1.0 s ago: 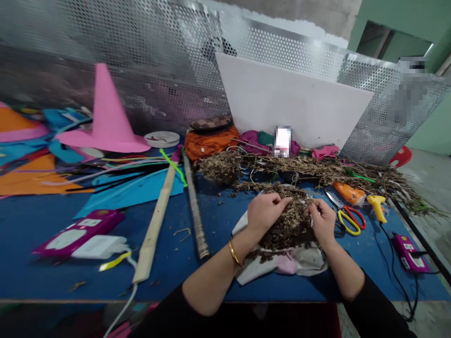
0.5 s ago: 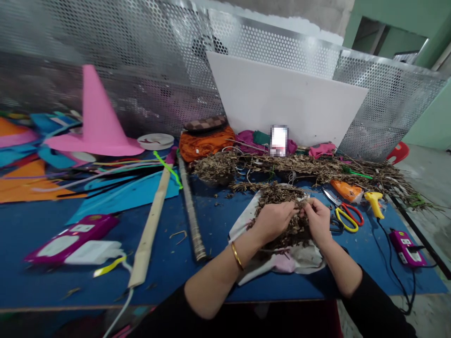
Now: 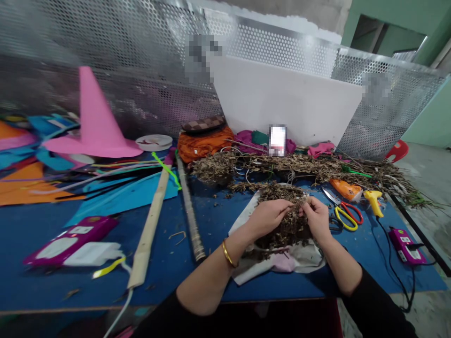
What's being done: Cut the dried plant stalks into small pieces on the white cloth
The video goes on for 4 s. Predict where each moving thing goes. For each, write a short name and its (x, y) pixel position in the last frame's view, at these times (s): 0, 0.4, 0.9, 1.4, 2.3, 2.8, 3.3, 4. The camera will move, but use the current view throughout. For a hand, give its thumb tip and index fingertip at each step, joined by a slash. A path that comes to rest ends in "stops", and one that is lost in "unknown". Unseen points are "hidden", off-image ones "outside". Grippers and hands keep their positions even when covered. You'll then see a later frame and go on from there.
large dark metal scissors: hidden hidden hidden hidden (317, 241) (316, 238) (325, 236) (310, 211)
small bunch of dried plant stalks: (298, 207) (294, 208) (294, 209) (292, 208) (289, 205) (284, 201) (283, 201) (278, 196)
left hand: (290, 209)/(294, 209) (289, 209)/(289, 217) (293, 209)/(287, 219) (287, 208)/(285, 215) (284, 202)/(285, 206) (280, 199)/(281, 203) (278, 198)/(280, 203) (276, 194)/(275, 202)
right hand: (303, 202)/(302, 210) (298, 207)/(303, 211) (299, 208)/(297, 208) (297, 207)/(295, 203) (314, 199)/(312, 194) (335, 247)/(320, 221) (347, 247)/(330, 228) (306, 223)/(307, 207)

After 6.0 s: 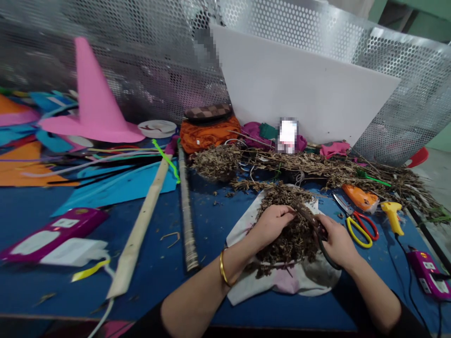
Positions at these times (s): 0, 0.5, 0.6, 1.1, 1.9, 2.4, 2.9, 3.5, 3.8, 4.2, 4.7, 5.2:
left hand: (296, 215)/(299, 222) (295, 215)/(288, 226) (295, 214)/(290, 224) (297, 216)/(297, 224) (298, 218)/(299, 225) (296, 218)/(290, 226) (298, 219)/(295, 226) (299, 221)/(290, 228) (298, 219)/(288, 227) (297, 219)/(298, 224) (295, 217)/(295, 225) (295, 216)/(293, 227)

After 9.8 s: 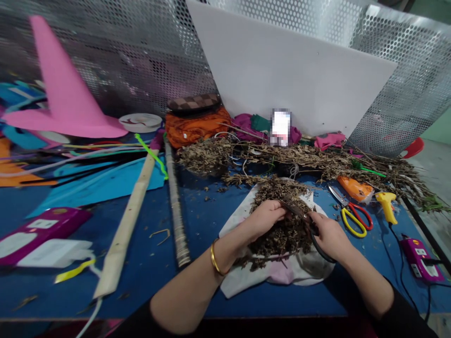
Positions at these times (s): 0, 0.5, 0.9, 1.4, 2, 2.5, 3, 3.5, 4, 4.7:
left hand: (293, 213)/(293, 220) (290, 214)/(293, 220) (291, 213)/(293, 219) (288, 210)/(287, 214) (290, 206)/(287, 213) (292, 209)/(290, 217) stops

